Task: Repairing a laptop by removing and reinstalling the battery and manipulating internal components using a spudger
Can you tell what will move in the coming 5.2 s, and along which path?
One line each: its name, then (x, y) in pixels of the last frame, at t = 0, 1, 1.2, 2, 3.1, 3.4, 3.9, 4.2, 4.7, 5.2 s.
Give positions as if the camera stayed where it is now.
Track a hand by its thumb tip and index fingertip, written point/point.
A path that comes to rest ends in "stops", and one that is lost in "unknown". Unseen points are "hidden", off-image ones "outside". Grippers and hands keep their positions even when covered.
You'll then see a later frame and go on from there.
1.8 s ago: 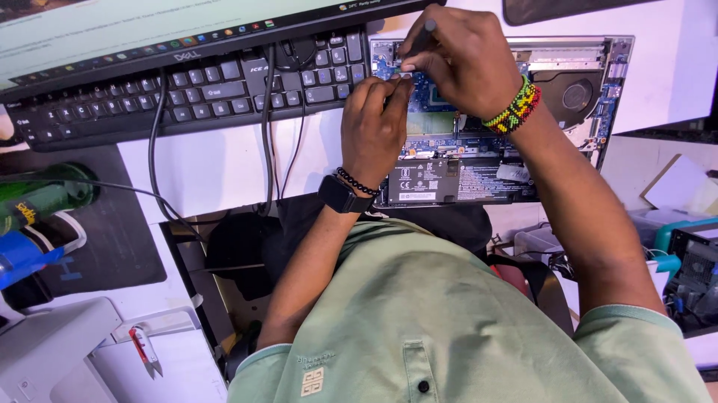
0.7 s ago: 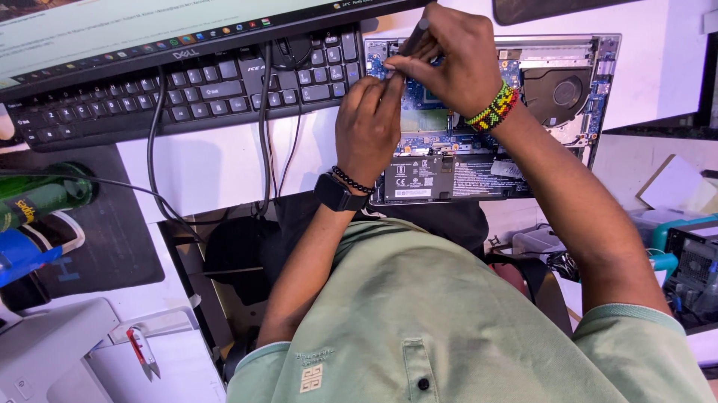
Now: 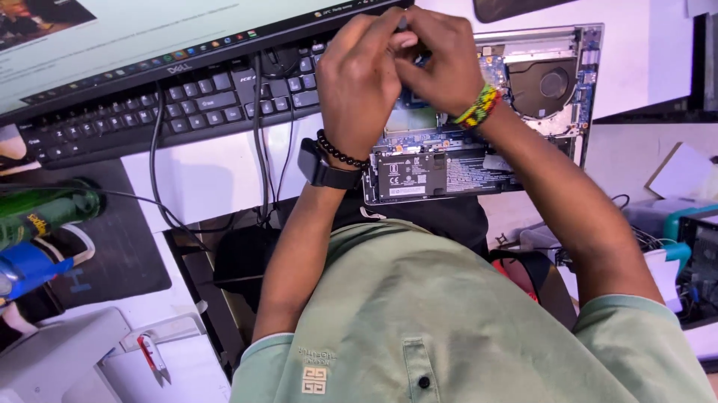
black precision screwdriver: (403, 27) (399, 49) (396, 34) (396, 33) (399, 24) (509, 61) (549, 174) (487, 198) (488, 195) (478, 201)
left hand: (370, 50)/(404, 11) (366, 60)/(419, 12) (394, 46)/(409, 10) (400, 35)/outside (366, 55)/outside (374, 109)/(385, 85) (400, 118)/(390, 90) (408, 114)/(392, 93) (405, 106)/(391, 94) (440, 135)/(439, 126)
right hand: (396, 53)/(400, 43) (381, 58)/(398, 60) (390, 49)/(405, 55) (389, 41)/(416, 55) (386, 52)/(390, 49) (467, 64)/(476, 55) (521, 172)/(524, 167) (464, 210)/(470, 197) (472, 206)/(477, 193) (485, 204)/(470, 215)

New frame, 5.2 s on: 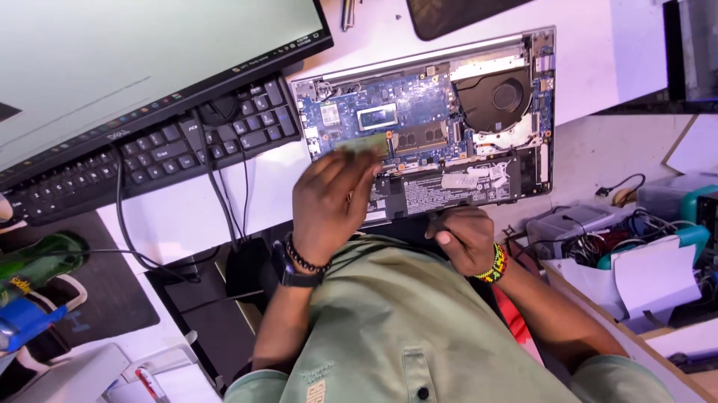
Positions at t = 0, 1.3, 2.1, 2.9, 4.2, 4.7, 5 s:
black precision screwdriver: (434, 224) (476, 242) (557, 184) (560, 182) (518, 228) (516, 223) (517, 220)
left hand: (378, 168)/(378, 158) (404, 223)/(386, 176) (410, 180)/(402, 143) (397, 29)/(396, 5) (445, 184)/(451, 180) (441, 195)/(443, 191) (441, 193)/(443, 192)
right hand: (439, 229)/(429, 238) (461, 224)/(456, 210) (527, 168)/(550, 147) (531, 169)/(540, 152) (484, 236)/(499, 209) (487, 220)/(496, 206) (482, 215)/(493, 205)

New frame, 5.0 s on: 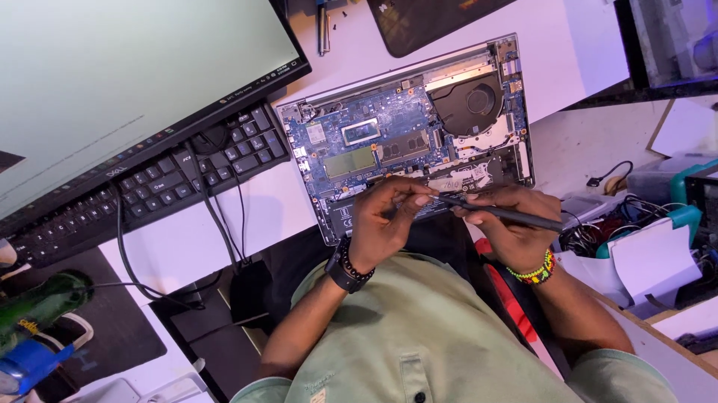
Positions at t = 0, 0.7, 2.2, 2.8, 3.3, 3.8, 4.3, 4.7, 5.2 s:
black precision screwdriver: (501, 213) (512, 169) (485, 157) (506, 147) (509, 143) (515, 176) (508, 176) (511, 134) (474, 76)
tiny screw: (433, 196) hidden hidden hidden hidden (452, 162) (450, 162) (449, 135) hidden
left hand: (427, 194)/(429, 193) (442, 190)/(426, 139) (413, 175)/(430, 160) (446, 165)/(447, 145) (446, 163)/(454, 156) (446, 160)/(450, 151) (446, 162)/(448, 154) (440, 139)/(446, 134) (435, 106)/(439, 80)
right hand: (468, 211)/(478, 200) (488, 178)/(510, 165) (469, 161)/(481, 151) (496, 147)/(502, 141) (505, 142)/(507, 135) (487, 170)/(505, 169) (473, 169)/(494, 169) (477, 135)/(499, 130) (442, 84)/(468, 90)

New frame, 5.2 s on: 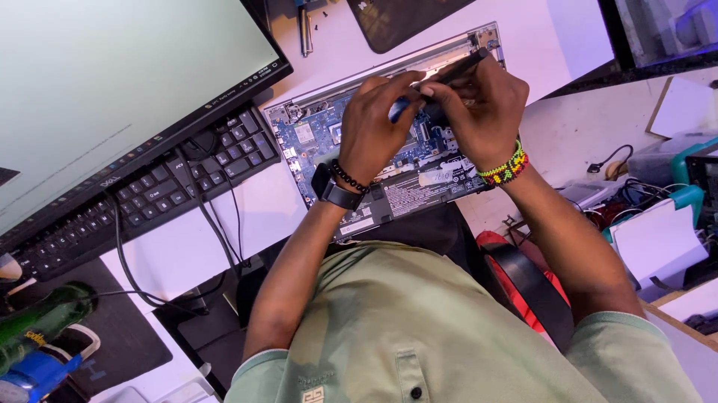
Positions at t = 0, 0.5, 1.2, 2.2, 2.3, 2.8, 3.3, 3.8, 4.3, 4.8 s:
black precision screwdriver: (454, 69) (453, 70) (446, 79) (450, 97) (445, 84) (445, 85) (458, 82) (453, 74) stops
left hand: (420, 102)/(421, 76) (400, 118)/(423, 72) (398, 120)/(417, 81) (433, 81)/(460, 71) (433, 82)/(464, 59) (417, 84)/(454, 64) (453, 81)/(460, 76) (433, 82)/(468, 64) (450, 79)/(455, 66) (419, 80)/(461, 68)
right hand: (423, 79)/(450, 83) (427, 78)/(457, 86) (427, 87)/(445, 91) (437, 96)/(448, 96) (434, 97)/(447, 100) (429, 89)/(438, 87) (444, 86)/(455, 95) (429, 102)/(456, 109) (439, 79)/(444, 96) (430, 88)/(426, 90)

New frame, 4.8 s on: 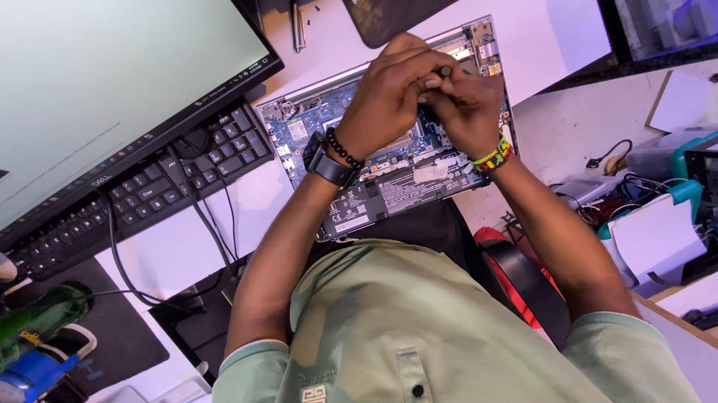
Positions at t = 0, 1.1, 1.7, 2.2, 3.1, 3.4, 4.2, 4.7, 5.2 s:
black precision screwdriver: (443, 74) (423, 60) (516, 49) (503, 148) hidden hidden hidden hidden hidden
left hand: (411, 78)/(453, 67) (394, 77)/(442, 54) (378, 148)/(382, 120) (409, 135)/(414, 121) (409, 108)/(406, 107) (399, 102)/(400, 99) (408, 107)/(404, 107) (413, 111)/(407, 114) (408, 113)/(405, 113)
right hand: (423, 86)/(419, 88) (408, 83)/(429, 88) (488, 76)/(494, 87) (497, 151)/(500, 149) (410, 113)/(414, 102) (419, 103)/(420, 102) (420, 103)/(420, 100) (424, 103)/(421, 104) (420, 106)/(416, 101)

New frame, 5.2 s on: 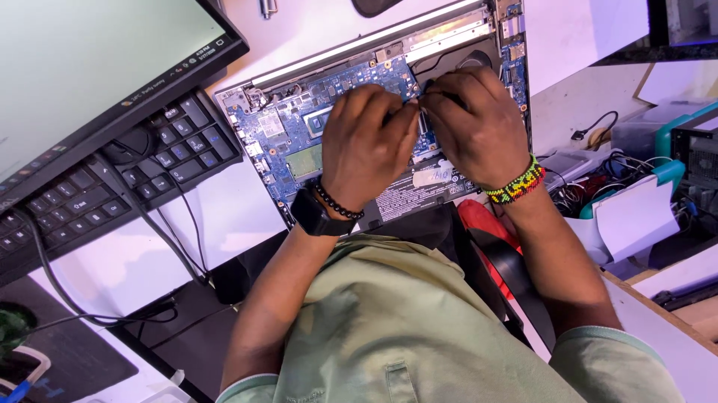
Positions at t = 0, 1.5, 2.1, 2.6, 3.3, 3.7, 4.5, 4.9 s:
left hand: (414, 112)/(410, 111) (411, 115)/(401, 121) (412, 119)/(400, 119) (417, 113)/(411, 99) (417, 107)/(408, 120) (409, 116)/(412, 98) (425, 107)/(413, 111) (390, 201)/(389, 199)
right hand: (428, 103)/(424, 95) (425, 98)/(426, 92) (426, 106)/(421, 93) (427, 97)/(434, 93) (435, 99)/(445, 95) (467, 94)/(452, 94) (488, 86)/(461, 89) (451, 121)/(451, 94)

